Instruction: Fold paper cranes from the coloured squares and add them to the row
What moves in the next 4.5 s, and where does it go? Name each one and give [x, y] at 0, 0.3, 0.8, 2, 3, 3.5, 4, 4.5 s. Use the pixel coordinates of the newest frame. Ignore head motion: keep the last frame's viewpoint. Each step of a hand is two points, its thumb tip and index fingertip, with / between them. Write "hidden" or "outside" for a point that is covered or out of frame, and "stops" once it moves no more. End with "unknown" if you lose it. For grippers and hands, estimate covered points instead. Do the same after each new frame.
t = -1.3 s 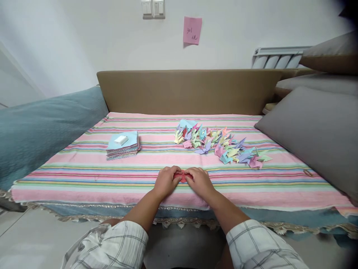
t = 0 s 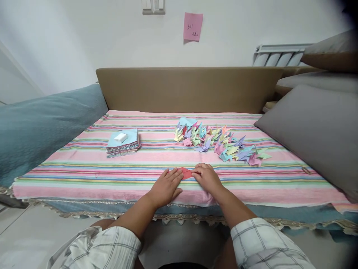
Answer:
left hand: [180, 190]/[185, 176] [181, 191]/[185, 176] [180, 177]/[181, 176] [180, 174]/[180, 168] [185, 193]/[185, 172] [188, 195]/[187, 172] [187, 191]/[188, 170] [183, 175]/[180, 176]
right hand: [193, 172]/[191, 172] [187, 184]/[183, 171] [185, 182]/[181, 174] [186, 171]/[185, 173] [183, 170]/[189, 173] [190, 167]/[191, 167] [191, 173]/[185, 172] [188, 174]/[187, 175]

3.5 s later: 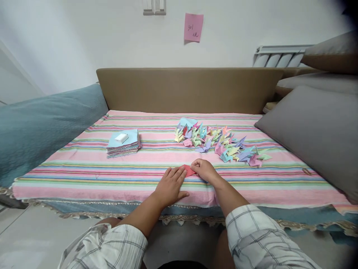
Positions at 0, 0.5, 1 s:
left hand: [189, 195]/[188, 172] [187, 192]/[189, 171] [184, 176]/[181, 176]
right hand: [191, 167]/[192, 168] [191, 174]/[186, 173] [189, 174]/[188, 175]

